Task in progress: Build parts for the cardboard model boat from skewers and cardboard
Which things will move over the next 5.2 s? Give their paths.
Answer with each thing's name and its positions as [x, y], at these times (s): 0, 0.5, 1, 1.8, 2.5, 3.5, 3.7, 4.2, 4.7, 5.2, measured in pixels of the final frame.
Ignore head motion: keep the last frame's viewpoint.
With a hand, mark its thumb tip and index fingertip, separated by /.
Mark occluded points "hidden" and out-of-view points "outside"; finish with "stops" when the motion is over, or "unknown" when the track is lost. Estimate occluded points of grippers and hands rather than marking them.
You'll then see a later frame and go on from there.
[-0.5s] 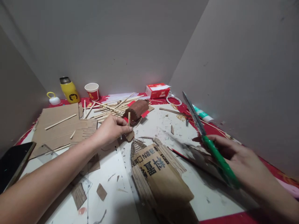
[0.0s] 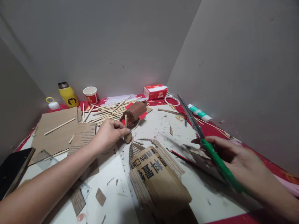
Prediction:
green and orange scissors: [206, 144] [237, 192] hidden hidden hidden [226, 175] [203, 160] stops
right hand: [195, 150]/[198, 145] [239, 216]/[233, 191] unknown

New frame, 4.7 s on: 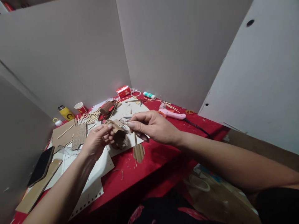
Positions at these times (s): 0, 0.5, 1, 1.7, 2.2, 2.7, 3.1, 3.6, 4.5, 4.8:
cardboard paddle on a skewer: [137, 147] [134, 148] [134, 162] [123, 165] [125, 159] [117, 159] [112, 164] [111, 161] [108, 164] [110, 166]
left hand: [115, 124]/[114, 129] [141, 157]/[128, 141] [136, 169]/[128, 154] [126, 158]/[122, 155] [110, 151]/[111, 159] [113, 153]/[111, 153] [115, 153]/[113, 154] [113, 151]/[114, 151] [114, 154]/[117, 153] [113, 154]/[117, 153]
right hand: [125, 125]/[133, 132] [127, 126]/[136, 134] [126, 145]/[134, 148] [119, 152]/[126, 151] [122, 149]/[128, 149] [115, 148]/[122, 149] [111, 149]/[115, 152] [116, 142]/[119, 143] [117, 149]/[117, 150] [114, 146]/[116, 148]

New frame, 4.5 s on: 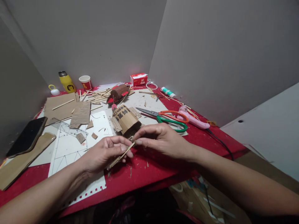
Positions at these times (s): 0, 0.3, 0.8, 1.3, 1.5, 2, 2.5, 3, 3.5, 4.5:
cardboard paddle on a skewer: [121, 157] [123, 160] [120, 156] [129, 151] [129, 152] [129, 148] [129, 145] [131, 141] [131, 142] [128, 143]
cardboard boat with printed canopy: [126, 121] [126, 121] [126, 121] [128, 120] [128, 120] [128, 118] [127, 117] [127, 115] [128, 116] [124, 116]
left hand: [131, 148]/[132, 147] [131, 148]/[132, 146] [131, 145]/[127, 145] [135, 142]/[131, 141] [136, 142]/[132, 140] [137, 138]/[133, 138] [133, 133]/[132, 135] [134, 128]/[131, 128] [134, 128]/[132, 128] [130, 127]/[128, 130]
right hand: [135, 142]/[133, 143] [133, 138]/[133, 140] [137, 131]/[133, 133] [137, 137]/[132, 138] [137, 137]/[132, 137] [136, 135]/[132, 135] [139, 138]/[134, 136] [138, 135]/[132, 134] [138, 134]/[132, 133] [136, 135]/[130, 135]

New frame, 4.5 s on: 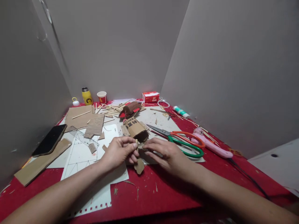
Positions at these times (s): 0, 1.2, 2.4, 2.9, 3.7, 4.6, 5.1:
cardboard paddle on a skewer: [138, 159] [141, 159] [143, 164] [144, 163] [146, 161] [145, 162] [142, 161]
pink hot glue gun: [208, 142] [208, 142] [208, 142] [208, 142] [208, 142] [238, 123] [252, 162]
cardboard boat with printed canopy: [136, 131] [139, 130] [142, 135] stops
left hand: [141, 144]/[139, 146] [142, 144]/[142, 146] [147, 151]/[146, 161] [146, 150]/[147, 157] [147, 150]/[147, 152] [147, 155]/[146, 157] [144, 154]/[141, 160]
right hand: [147, 152]/[140, 151] [148, 153]/[143, 151] [157, 160]/[147, 157] [153, 158]/[148, 157] [189, 140]/[186, 133] [239, 134]/[245, 125] [228, 166]/[215, 171]

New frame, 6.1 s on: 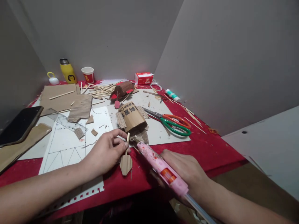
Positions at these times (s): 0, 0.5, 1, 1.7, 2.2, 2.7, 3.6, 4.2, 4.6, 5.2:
cardboard paddle on a skewer: [126, 157] [126, 155] [127, 156] [127, 156] [127, 155] [135, 160] [136, 154] [137, 156] [140, 153] [140, 150]
pink hot glue gun: [160, 167] [157, 164] [160, 167] [159, 164] [177, 173] [196, 133] [191, 136] stops
left hand: [133, 143]/[130, 141] [131, 144]/[131, 139] [132, 145]/[134, 140] [131, 144]/[133, 140] [132, 144]/[133, 141] [140, 144]/[135, 148] [142, 144]/[134, 139] [144, 149]/[134, 143] [146, 145]/[138, 145] [142, 142]/[137, 143]
right hand: [158, 170]/[164, 175] [160, 171]/[166, 177] [163, 171]/[171, 180] [160, 167]/[166, 176] [167, 172]/[178, 180] [185, 136]/[195, 138] [180, 160]/[174, 156] [166, 155]/[163, 159] [160, 147]/[157, 150] [152, 136]/[148, 132]

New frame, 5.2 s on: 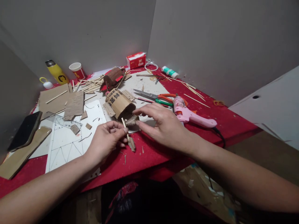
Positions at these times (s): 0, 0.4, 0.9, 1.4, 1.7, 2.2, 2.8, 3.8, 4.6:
cardboard paddle on a skewer: [129, 137] [129, 136] [129, 136] [127, 136] [126, 135] [126, 134] [126, 133] stops
left hand: [130, 129]/[125, 131] [130, 128]/[126, 131] [129, 128]/[128, 131] [128, 127]/[127, 131] [126, 127]/[125, 130] [125, 127]/[124, 130] [125, 129]/[125, 129] [126, 128]/[124, 125] [123, 125]/[123, 121]
right hand: [138, 121]/[134, 118] [132, 123]/[129, 121] [130, 121]/[128, 124] [126, 122]/[127, 122] [126, 121]/[128, 125] [127, 121]/[128, 126] [124, 121]/[128, 123] [134, 125]/[132, 122] [132, 123]/[128, 123]

